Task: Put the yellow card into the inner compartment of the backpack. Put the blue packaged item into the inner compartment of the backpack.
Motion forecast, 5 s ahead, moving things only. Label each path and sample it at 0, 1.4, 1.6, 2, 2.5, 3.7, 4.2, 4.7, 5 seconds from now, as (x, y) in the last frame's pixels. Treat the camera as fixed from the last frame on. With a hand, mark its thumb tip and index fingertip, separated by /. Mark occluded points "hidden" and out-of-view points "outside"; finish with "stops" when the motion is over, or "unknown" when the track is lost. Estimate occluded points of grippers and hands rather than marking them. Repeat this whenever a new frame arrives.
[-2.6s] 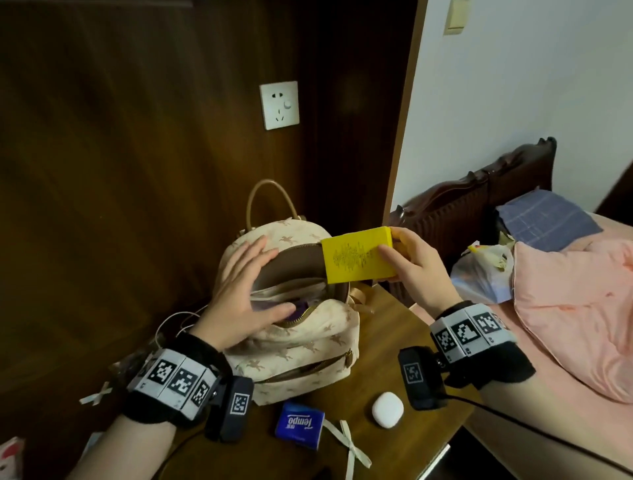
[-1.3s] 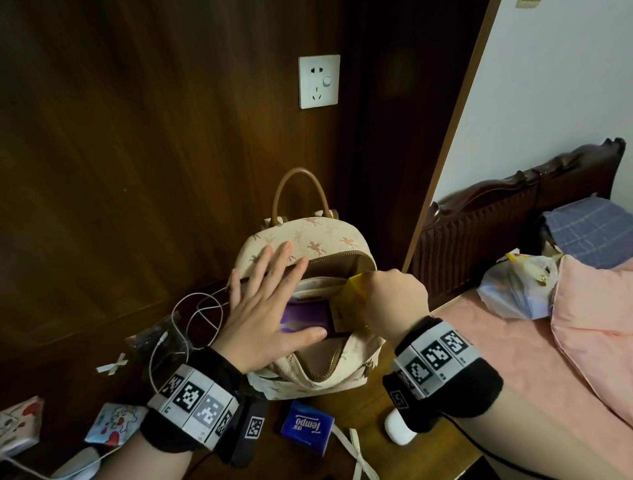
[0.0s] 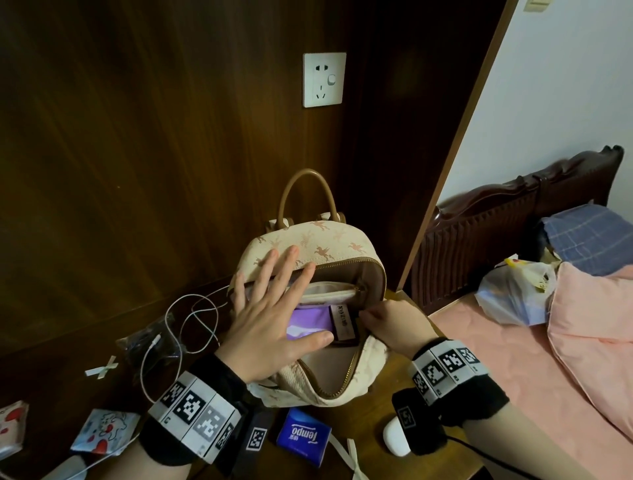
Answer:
cream patterned backpack: (312, 312) (310, 322) (310, 322) (306, 318) (306, 318) (302, 321) (310, 317) stops
dark blue Tempo tissue pack: (304, 436) (304, 436) (304, 436) (304, 436) (299, 438) (401, 356) (391, 261) (347, 280) (363, 308)
left hand: (332, 337)/(313, 258) (284, 314)/(279, 307) (283, 310)/(278, 302) (242, 358)/(244, 313) (230, 395)/(235, 347) (279, 308)/(296, 295) (309, 274)/(324, 265) (331, 338)/(322, 263) (347, 362)/(325, 270)
right hand: (363, 310)/(368, 328) (343, 286)/(335, 283) (343, 289)/(337, 285) (379, 342)/(390, 345) (298, 431)/(311, 408) (401, 364)/(403, 344) (384, 264)/(393, 237) (349, 291)/(356, 271) (360, 318)/(368, 301)

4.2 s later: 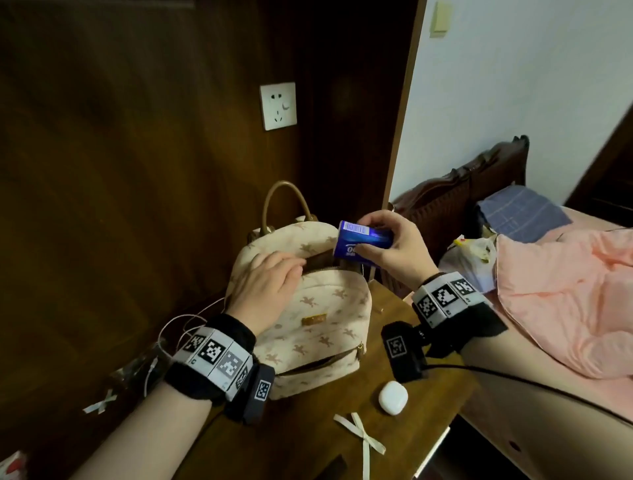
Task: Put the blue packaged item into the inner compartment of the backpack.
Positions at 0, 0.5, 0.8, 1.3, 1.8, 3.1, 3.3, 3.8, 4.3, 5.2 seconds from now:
dark blue Tempo tissue pack: (361, 243) (330, 266) (346, 289) (342, 273) (318, 272) (306, 283) (306, 281) (309, 272) (307, 281) (307, 284)
left hand: (298, 264)/(307, 259) (324, 315)/(305, 259) (340, 329)/(308, 264) (347, 331)/(305, 290) (341, 322)/(308, 312) (311, 327)/(293, 266) (282, 303)/(282, 277) (275, 304)/(271, 304) (279, 296)/(275, 302) (278, 295)/(274, 298)
right hand: (356, 247)/(360, 225) (331, 277)/(335, 258) (343, 300)/(348, 284) (342, 283)/(346, 269) (323, 281)/(318, 267) (321, 295)/(315, 290) (319, 283)/(314, 280) (320, 279)/(319, 281) (307, 293)/(322, 308) (307, 296)/(316, 306)

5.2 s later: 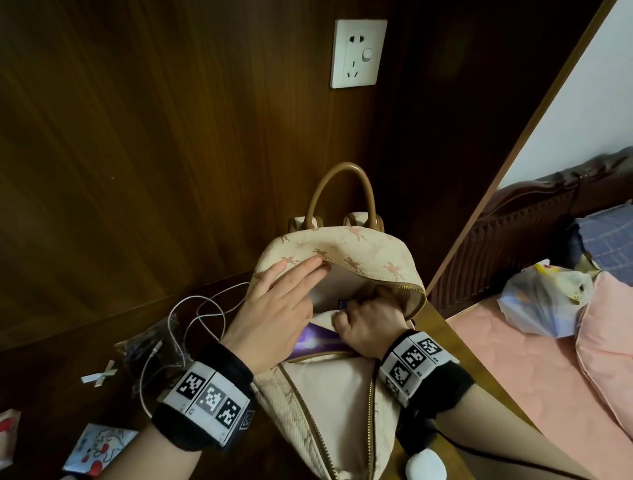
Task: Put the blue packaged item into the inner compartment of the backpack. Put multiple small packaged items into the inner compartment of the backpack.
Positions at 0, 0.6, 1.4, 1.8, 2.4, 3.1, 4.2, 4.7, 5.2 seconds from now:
cream patterned backpack: (334, 338) (330, 316) (331, 313) (331, 313) (331, 313) (331, 313) (331, 313) (329, 322) (327, 319)
light blue cartoon tissue pack: (100, 449) (100, 449) (100, 449) (100, 449) (100, 449) (100, 442) (349, 258) (362, 250) (346, 274)
left hand: (305, 315)/(299, 318) (304, 309)/(295, 312) (148, 325)/(171, 310) outside outside outside (247, 297)/(258, 288) (316, 348)/(314, 281) (310, 353)/(304, 295)
right hand: (342, 319)/(350, 330) (358, 312)/(349, 307) (260, 339)/(250, 326) (94, 442)/(92, 427) outside/(88, 458) (95, 459)/(122, 418) (352, 269)/(358, 242) (367, 262)/(365, 228) (342, 288)/(350, 257)

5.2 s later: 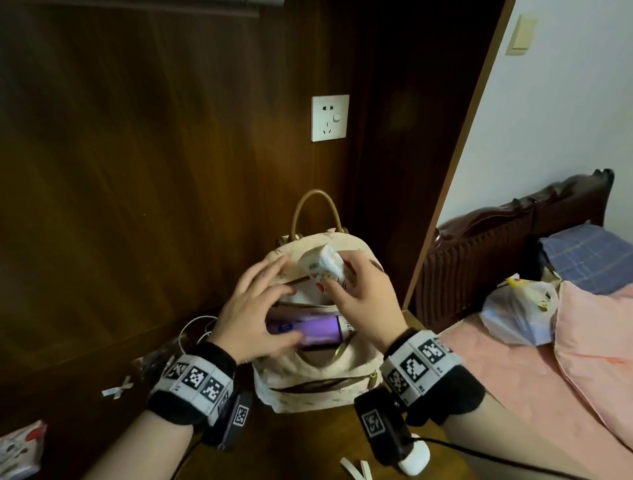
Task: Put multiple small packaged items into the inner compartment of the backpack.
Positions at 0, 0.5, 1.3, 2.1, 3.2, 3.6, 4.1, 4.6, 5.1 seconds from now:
light blue cartoon tissue pack: (325, 268) (324, 305) (299, 303) (295, 310) (288, 311) (292, 312) (297, 313) hidden hidden
pink cartoon tissue pack: (21, 450) (21, 450) (21, 450) (21, 450) (21, 450) (21, 450) (21, 450) (21, 450) (35, 439)
left hand: (302, 334)/(297, 293) (285, 324)/(288, 304) (286, 328)/(280, 328) (287, 330)/(283, 330) (290, 330)/(284, 330) (288, 324)/(283, 328) (274, 324)/(283, 325) (157, 343)/(162, 331) (33, 425)/(34, 414)
right hand: (323, 278)/(328, 257) (327, 313)/(328, 292) (314, 307)/(307, 304) (309, 314)/(304, 316) (285, 334)/(284, 324) (273, 333)/(285, 311) (297, 320)/(307, 320) (237, 307)/(236, 289) (151, 380)/(156, 366)

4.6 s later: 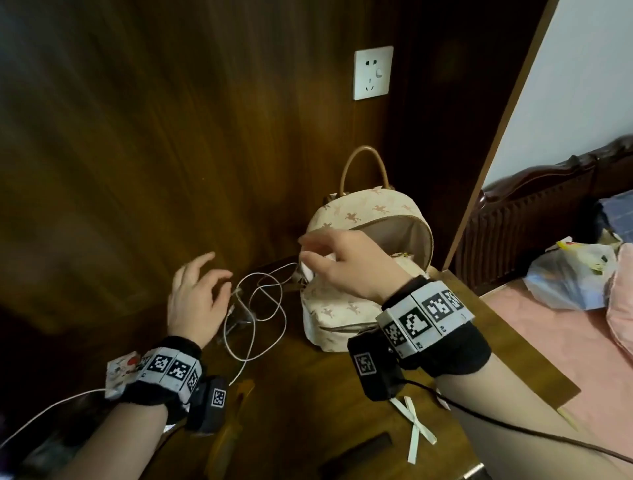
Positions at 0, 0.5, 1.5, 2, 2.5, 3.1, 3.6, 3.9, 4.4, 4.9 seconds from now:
pink cartoon tissue pack: (122, 374) (132, 365) (155, 345) (204, 294) (325, 202) (403, 211) (390, 231) (390, 236) (388, 239) (380, 255)
left hand: (227, 288)/(230, 278) (136, 350)/(134, 343) (157, 350)/(152, 323) (215, 303)/(205, 273) (296, 223)/(289, 208) (360, 242)/(358, 237) (358, 274)/(352, 257) (349, 252)/(344, 244) (342, 270)/(340, 271) (347, 271)/(344, 277)
right hand: (301, 251)/(297, 238) (229, 313)/(230, 304) (202, 331)/(204, 317) (217, 288)/(217, 262) (337, 201)/(339, 182) (414, 214)/(418, 198) (399, 239)/(399, 223) (398, 248)/(399, 233) (397, 252)/(401, 238) (396, 256)/(388, 245)

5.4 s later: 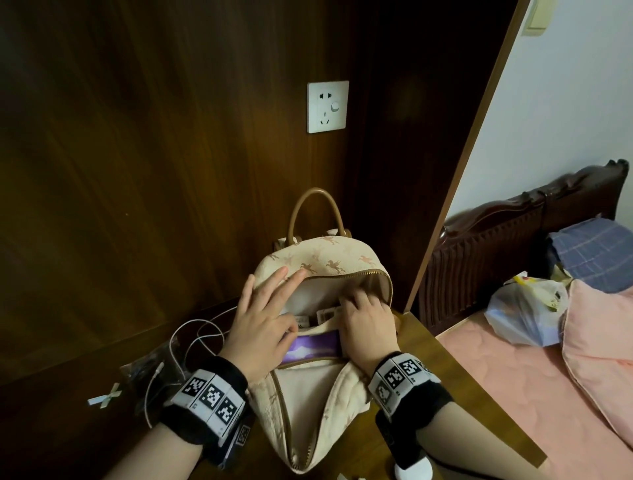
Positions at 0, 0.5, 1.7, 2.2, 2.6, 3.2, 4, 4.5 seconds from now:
cream patterned backpack: (316, 336) (316, 338) (318, 323) stops
pink cartoon tissue pack: outside outside outside outside outside outside outside (112, 456)
left hand: (296, 332)/(289, 342) (296, 326)/(288, 337) (194, 309)/(211, 318) outside outside outside outside (80, 438)/(93, 424)
right hand: (342, 334)/(345, 325) (333, 312)/(341, 324) (285, 301)/(280, 304) (109, 369)/(108, 364) outside/(23, 477) outside outside (157, 445)/(173, 413)

